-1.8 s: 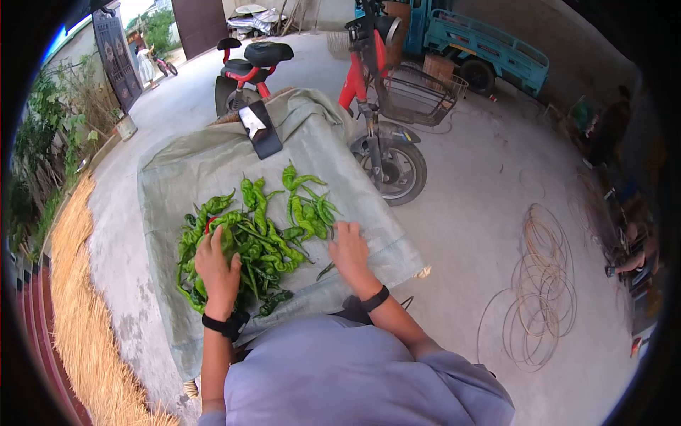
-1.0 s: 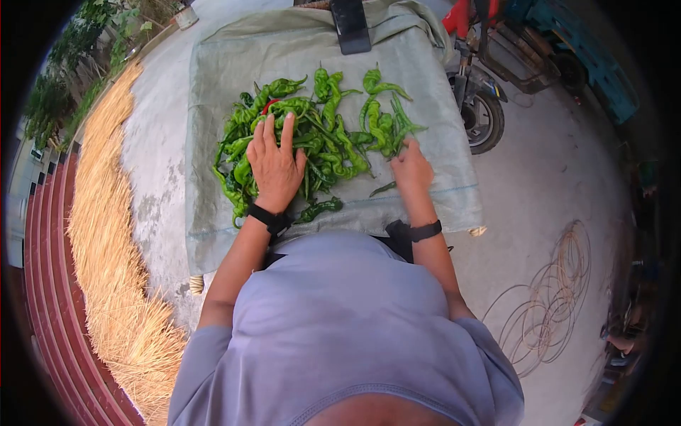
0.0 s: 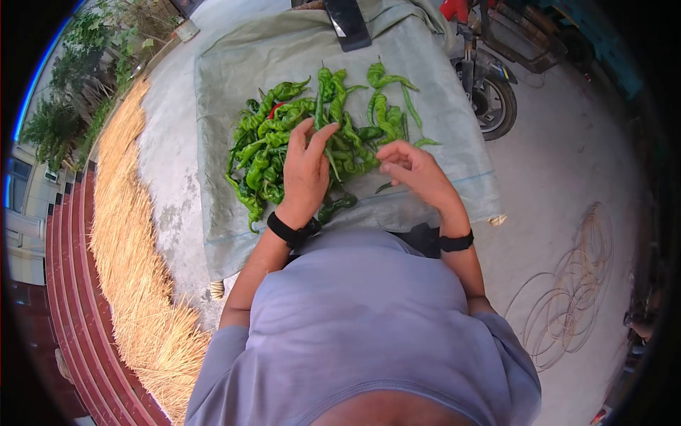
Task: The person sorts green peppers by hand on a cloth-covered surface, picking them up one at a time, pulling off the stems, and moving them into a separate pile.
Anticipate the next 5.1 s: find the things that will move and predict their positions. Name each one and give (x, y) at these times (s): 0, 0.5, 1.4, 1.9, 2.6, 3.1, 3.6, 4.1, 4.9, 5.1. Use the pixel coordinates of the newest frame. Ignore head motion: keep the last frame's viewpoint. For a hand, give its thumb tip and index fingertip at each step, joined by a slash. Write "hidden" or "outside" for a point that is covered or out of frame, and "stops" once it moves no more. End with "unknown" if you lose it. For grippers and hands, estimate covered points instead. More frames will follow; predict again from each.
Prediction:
slim dark green pepper: (384, 187) (393, 185) (358, 180) hidden hidden hidden hidden hidden hidden hidden
small curved green pepper: (426, 142) (426, 142) (426, 142) (407, 153) (341, 178) (354, 178) (354, 176) (354, 176) hidden hidden
left hand: (317, 155)/(334, 126) (285, 149)/(293, 116) (342, 176)/(358, 152) (337, 173)/(344, 148) (344, 177)/(354, 142) (347, 181)/(356, 165) (344, 179)/(352, 165) (345, 179)/(354, 163) stops
right hand: (383, 168)/(380, 158) (412, 183)/(410, 173) (364, 193)/(359, 178) (424, 159)/(424, 143) (354, 192)/(358, 181) (362, 183)/(359, 178) (385, 177)/(377, 175) (385, 169)/(376, 167) (398, 162)/(396, 147) (399, 164)/(394, 144)

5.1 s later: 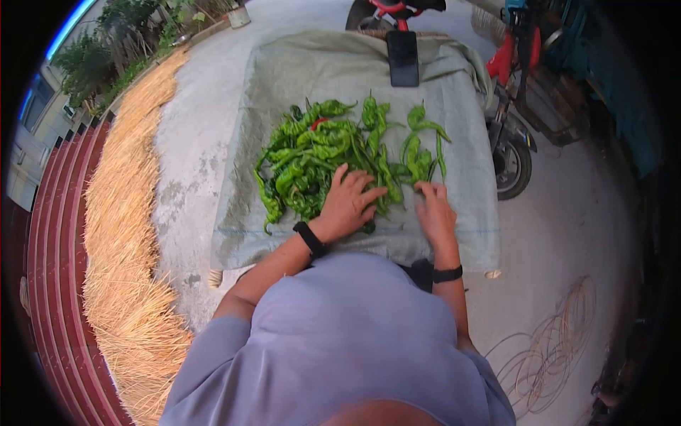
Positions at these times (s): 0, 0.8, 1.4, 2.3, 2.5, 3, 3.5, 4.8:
thin straight green pepper: (441, 155) (430, 170) hidden hidden hidden hidden hidden hidden
wrinkled light green pepper: (413, 158) (413, 158) (413, 158) (413, 158) (413, 158) (413, 158) (418, 163) (350, 187)
left hand: (370, 209)/(385, 190) (376, 213)/(376, 165) (378, 206)/(379, 194) (376, 212)/(382, 189) (378, 226)/(381, 201) (378, 225)/(381, 202) (377, 220)/(379, 205) (366, 194)/(373, 198)
right hand: (419, 205)/(419, 186) (433, 191)/(434, 187) (382, 215)/(379, 207) (416, 224)/(415, 217) (457, 213)/(456, 210) (411, 186)/(419, 172) (421, 180)/(425, 171) (375, 214)/(378, 212)

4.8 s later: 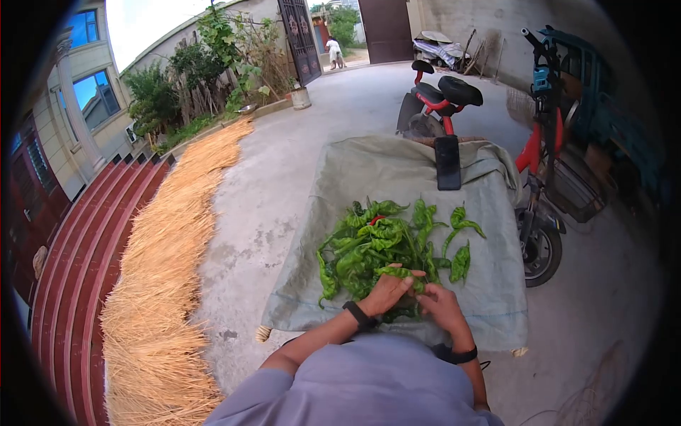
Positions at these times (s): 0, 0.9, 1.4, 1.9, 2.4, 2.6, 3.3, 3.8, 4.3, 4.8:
plump wrinkled green pepper: (460, 263) (460, 263) (458, 258) (462, 260) (462, 263) (456, 263) (426, 281) (445, 265) (441, 271) (441, 271)
short dark green pepper: (442, 263) (442, 263) (442, 263) (442, 263) (442, 263) (442, 263) (442, 263) (443, 266) (444, 269) (457, 284)
left hand: (412, 280)/(417, 285) (417, 300)/(427, 280) (416, 299)/(427, 281) (415, 299)/(428, 281) (415, 298)/(428, 277) (417, 296)/(426, 261) (420, 290)/(423, 273) (420, 290)/(419, 263) (422, 302)/(431, 281) (420, 304)/(431, 282)
right hand: (417, 298)/(420, 297) (434, 286)/(436, 294) (451, 286)/(455, 267) (455, 280)/(460, 273) (452, 277)/(460, 262) (449, 279)/(454, 267) (423, 296)/(427, 291) (439, 277)/(439, 279) (451, 278)/(453, 266) (466, 280)/(469, 278)

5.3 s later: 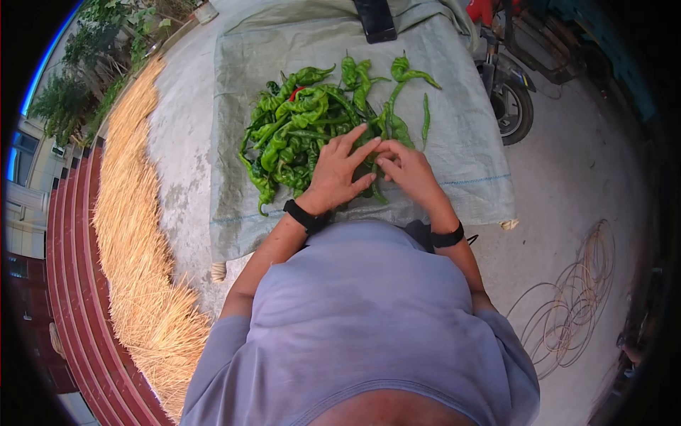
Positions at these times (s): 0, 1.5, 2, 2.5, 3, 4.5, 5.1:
curled pointed green pepper: (410, 72) (410, 72) (409, 78) (408, 78) (385, 114) (393, 105) (422, 120)
long curved green pepper: (393, 98) (393, 98) (393, 98) (374, 107) (341, 131) hidden hidden
left hand: (371, 178)/(377, 142) (366, 179)/(376, 156) (365, 180)/(375, 155) (367, 152)/(357, 133) (354, 130)/(365, 128) (389, 122)/(388, 125) (376, 144)/(378, 120)
right hand: (380, 159)/(377, 155) (418, 112)/(417, 93) (407, 100)/(397, 94) (397, 101)/(396, 88) (376, 141)/(376, 131) (408, 154)/(412, 152) (440, 147)/(444, 142)

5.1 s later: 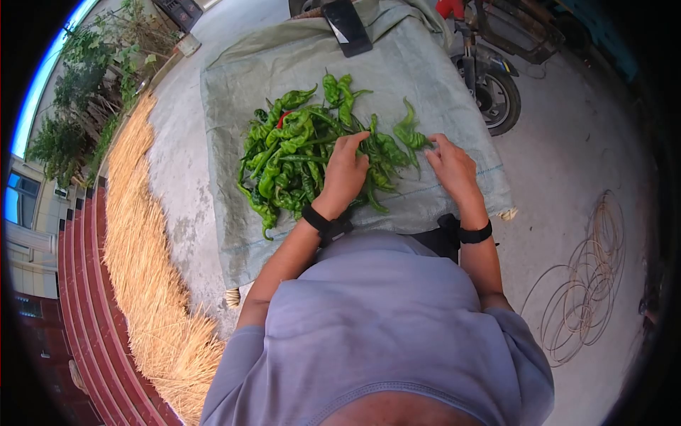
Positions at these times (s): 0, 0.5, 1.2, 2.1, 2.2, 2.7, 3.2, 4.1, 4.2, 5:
long tapered green pepper: hidden hidden hidden hidden hidden hidden hidden (391, 115) (400, 101) hidden
twisted light green pepper: hidden hidden hidden hidden hidden (371, 142) (371, 142) (371, 142) (371, 142) (392, 111)
left hand: (364, 157)/(363, 134) (359, 164)/(355, 136) (362, 170)/(365, 154) (375, 174)/(376, 158) (375, 173)/(374, 157) (376, 169)/(369, 164) (362, 154)/(362, 155) (362, 165)/(368, 154) (361, 167)/(369, 158) (370, 182)/(376, 166)
right hand: (427, 151)/(431, 145) (383, 163)/(388, 160) (408, 146)/(411, 141) (419, 145)/(423, 128) (405, 159)/(408, 142) (403, 160)/(401, 148) (429, 132)/(426, 124) (403, 146)/(401, 149) (425, 133)/(419, 131) (409, 146)/(406, 145)

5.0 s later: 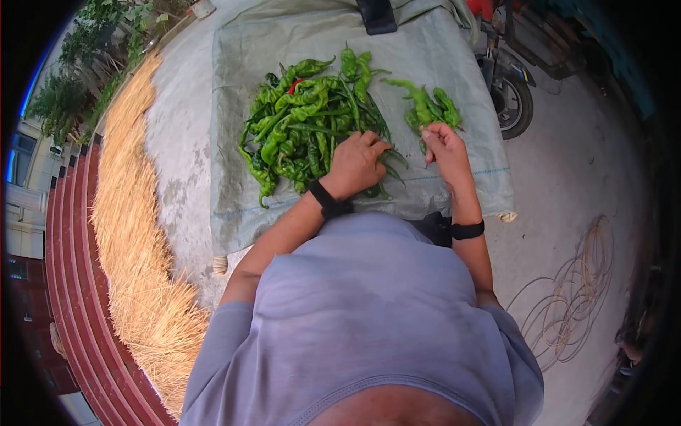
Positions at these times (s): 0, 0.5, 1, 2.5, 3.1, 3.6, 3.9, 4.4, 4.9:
twisted light green pepper: (413, 94) (455, 99) stops
long dark green pepper: hidden hidden hidden (390, 169) (388, 152) (415, 141) (413, 139) hidden hidden
thick bent green pepper: hidden hidden hidden hidden hidden hidden (384, 145) (394, 136) (423, 117)
left hand: (379, 162)/(387, 147) (384, 164)/(383, 149) (384, 153)/(383, 139) (385, 158)/(380, 150) (383, 162)/(382, 146) (376, 164)/(378, 148) (380, 154)/(382, 139) (382, 140)/(383, 118) (374, 120)/(385, 103)
right hand: (423, 132)/(420, 131) (439, 125)/(430, 120) (405, 150)/(401, 145) (415, 149)/(417, 140) (408, 160)/(405, 159) (439, 148)/(438, 138) (432, 151)/(436, 137) (408, 158)/(415, 163) (431, 127)/(434, 118)

